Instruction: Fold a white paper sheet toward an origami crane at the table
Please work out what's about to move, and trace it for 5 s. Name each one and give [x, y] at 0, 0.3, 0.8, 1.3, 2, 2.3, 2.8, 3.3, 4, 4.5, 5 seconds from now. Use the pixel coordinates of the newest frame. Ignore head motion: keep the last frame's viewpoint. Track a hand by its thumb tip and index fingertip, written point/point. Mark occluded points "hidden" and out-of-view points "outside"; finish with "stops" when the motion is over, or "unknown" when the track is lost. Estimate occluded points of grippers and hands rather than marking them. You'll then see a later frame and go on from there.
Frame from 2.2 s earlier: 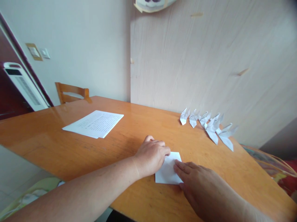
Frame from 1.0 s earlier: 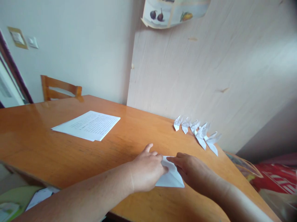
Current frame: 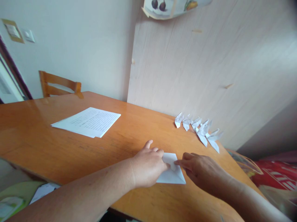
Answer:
left hand: [160, 172]/[168, 171] [159, 170]/[168, 171] [160, 169]/[169, 171] [158, 159]/[165, 161] [167, 157]/[164, 149] [172, 163]/[167, 157] [163, 159]/[162, 155] [153, 154]/[151, 149] [155, 146]/[156, 142] [169, 165]/[169, 163] [166, 161]/[170, 160]
right hand: [187, 167]/[176, 168] [193, 171]/[184, 173] [184, 176]/[175, 172] [178, 189]/[173, 177] [176, 187]/[176, 179] [177, 188]/[175, 177] [177, 187]/[176, 178] [177, 186]/[175, 179] [178, 188]/[176, 181] [180, 185]/[180, 182] [189, 161]/[186, 169]

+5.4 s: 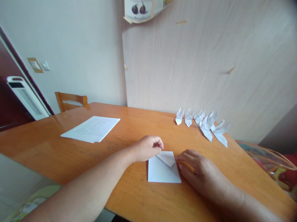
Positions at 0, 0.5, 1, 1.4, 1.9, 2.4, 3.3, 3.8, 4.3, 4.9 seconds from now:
folded white paper square: [163, 167] [163, 167] [166, 164] [168, 163] [170, 162] [170, 163] [172, 164] stops
left hand: [159, 151]/[163, 151] [159, 156]/[165, 157] [163, 155]/[165, 155] [163, 173]/[165, 159] [162, 162]/[166, 159] [157, 163]/[163, 162] [156, 169]/[164, 166] [155, 169]/[164, 167] [160, 168]/[164, 167] [159, 170]/[164, 165]
right hand: [184, 165]/[178, 169] [176, 182]/[169, 169] [183, 169]/[173, 162] [185, 168]/[175, 161] [180, 172]/[179, 179] [179, 168]/[184, 180] [181, 162]/[188, 172] [179, 162]/[186, 170] [180, 162]/[186, 169] [188, 173]/[185, 171]

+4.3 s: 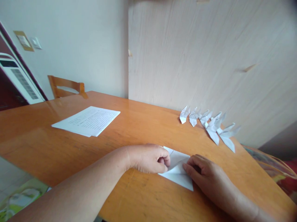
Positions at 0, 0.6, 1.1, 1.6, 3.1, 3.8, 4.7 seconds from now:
left hand: [164, 171]/[168, 170] [162, 173]/[168, 168] [160, 175]/[168, 168] [159, 169]/[168, 168] [162, 171]/[168, 169] [165, 175]/[167, 169] [165, 175]/[172, 164]
right hand: [185, 165]/[191, 173] [194, 179]/[191, 176] [195, 181]/[190, 177] [193, 181]/[190, 179] [185, 165]/[192, 174] stops

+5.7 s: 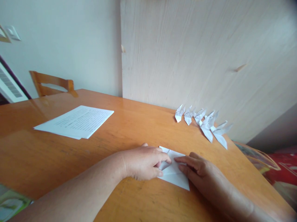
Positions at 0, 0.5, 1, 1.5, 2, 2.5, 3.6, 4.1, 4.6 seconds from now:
left hand: [162, 175]/[173, 167] [164, 177]/[177, 170] [164, 177]/[176, 174] [164, 177]/[176, 174] [162, 176]/[176, 174] [162, 176]/[175, 173] [159, 169]/[175, 170] stops
right hand: [182, 167]/[174, 163] [181, 167]/[173, 164] [184, 167]/[175, 163] [190, 173]/[177, 163] [176, 195]/[164, 177] [176, 197]/[165, 180] [172, 204]/[165, 175] [169, 214]/[163, 179] [168, 207]/[164, 174]

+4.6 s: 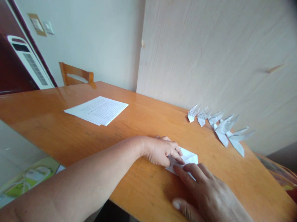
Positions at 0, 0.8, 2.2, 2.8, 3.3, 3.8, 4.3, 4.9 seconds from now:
left hand: [168, 163]/[185, 167] [169, 165]/[185, 167] [169, 168]/[184, 167] stops
right hand: [177, 198]/[175, 168] [174, 196]/[170, 168] [191, 165]/[188, 166] [188, 170]/[188, 166] [179, 169]/[185, 165] [183, 170]/[186, 165] [193, 171]/[199, 167] [199, 172]/[200, 167]

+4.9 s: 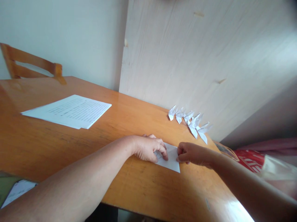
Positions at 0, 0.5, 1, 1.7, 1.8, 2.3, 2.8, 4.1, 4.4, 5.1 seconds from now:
folded white paper square: [168, 157] [168, 157] [168, 156] [168, 156] [168, 156] [167, 156] [168, 157] [179, 141] [180, 140] [181, 139]
left hand: [157, 162]/[168, 162] [157, 162]/[167, 162] [157, 162]/[167, 162] [156, 162]/[168, 161] [156, 162]/[168, 158] [156, 162]/[164, 154] [156, 162]/[165, 150] [175, 151]/[172, 138] [177, 146]/[172, 147] [172, 140]/[166, 147]
right hand: [179, 161]/[180, 157] [181, 161]/[180, 157] [183, 161]/[180, 157] [173, 151]/[180, 155] [174, 149]/[180, 154] [179, 145]/[178, 147] [177, 148]/[180, 149] [187, 137]/[178, 136] [187, 136]/[179, 136] [188, 135]/[181, 134]

